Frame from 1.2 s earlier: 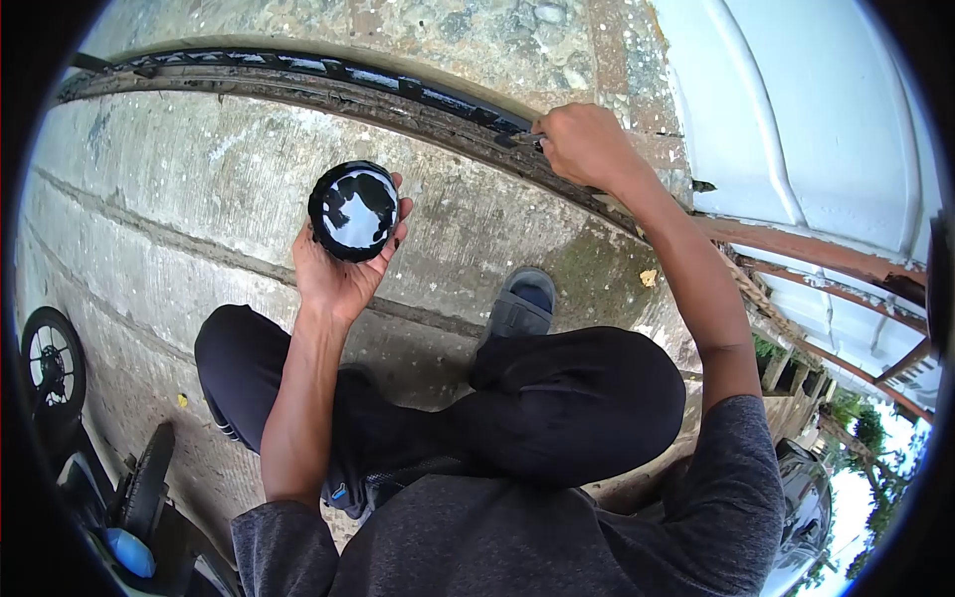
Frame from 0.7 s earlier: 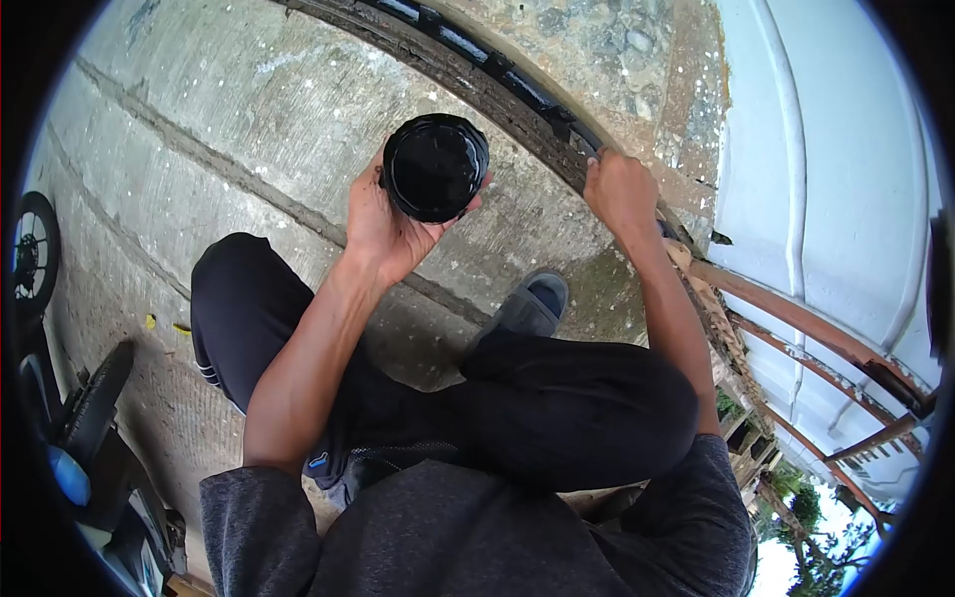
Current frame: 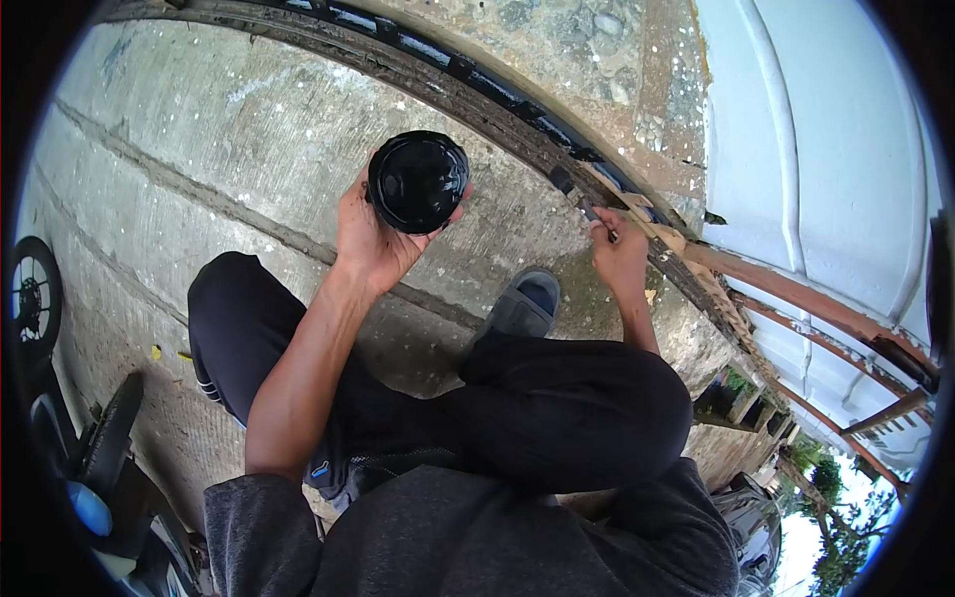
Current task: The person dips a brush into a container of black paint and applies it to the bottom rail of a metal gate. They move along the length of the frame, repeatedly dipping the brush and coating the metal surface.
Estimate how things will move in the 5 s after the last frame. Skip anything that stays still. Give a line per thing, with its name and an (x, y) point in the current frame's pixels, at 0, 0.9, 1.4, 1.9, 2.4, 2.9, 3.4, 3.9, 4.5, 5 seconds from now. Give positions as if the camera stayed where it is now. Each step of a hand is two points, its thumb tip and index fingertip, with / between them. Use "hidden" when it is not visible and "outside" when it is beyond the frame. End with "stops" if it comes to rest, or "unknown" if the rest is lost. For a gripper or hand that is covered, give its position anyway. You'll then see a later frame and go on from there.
round black paint container: (418, 182) (458, 195) (458, 198) (560, 209) (631, 224) (589, 228) (569, 226) (475, 223) (428, 232) (431, 230)
paintbrush with gray and gold handle: (588, 210) (562, 209) (573, 208) (643, 259) (696, 258) (696, 240) (700, 246) (680, 242) (663, 262) (652, 259)
left hand: (380, 156)/(441, 148) (412, 154)/(470, 160) (410, 158)/(468, 164) (552, 177)/(587, 187) (625, 189)/(645, 211) (583, 198)/(608, 216) (565, 199)/(589, 212) (474, 195)/(500, 195) (422, 201)/(459, 200) (420, 196)/(461, 195)
right hand: (596, 222)/(602, 206) (577, 219)/(565, 208) (595, 215)/(582, 208) (663, 268)/(650, 253) (712, 272)/(706, 261) (703, 241)/(700, 235) (706, 246)/(702, 240) (686, 245)/(682, 239) (669, 267)/(666, 259) (648, 258)/(650, 243)

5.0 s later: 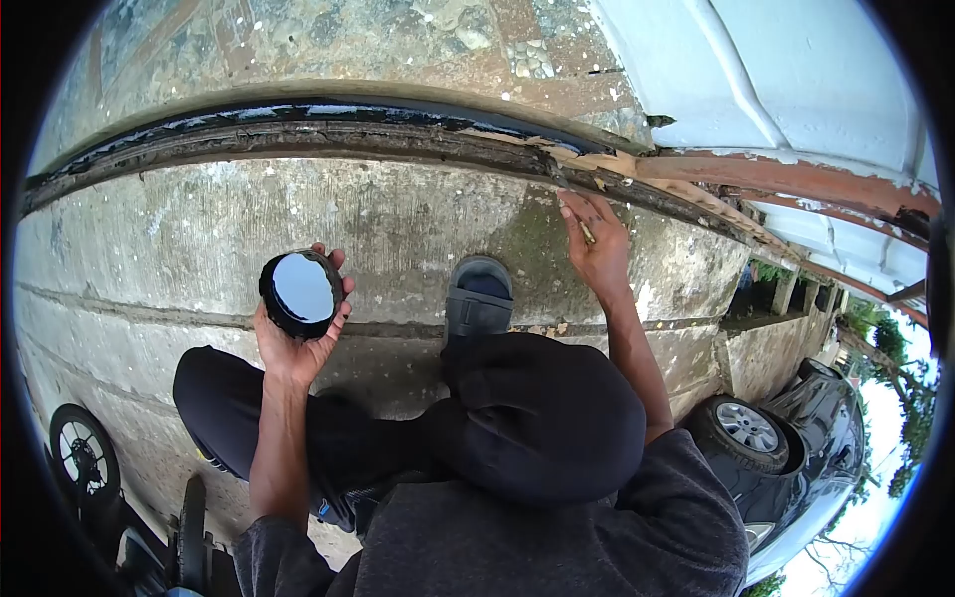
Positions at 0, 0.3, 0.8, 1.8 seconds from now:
paintbrush with gray and gold handle: (571, 206) (568, 196) (578, 205) (560, 185)
right hand: (565, 207)/(561, 189) (563, 200)/(559, 181) (584, 207)/(585, 198) (565, 180)/(562, 172)

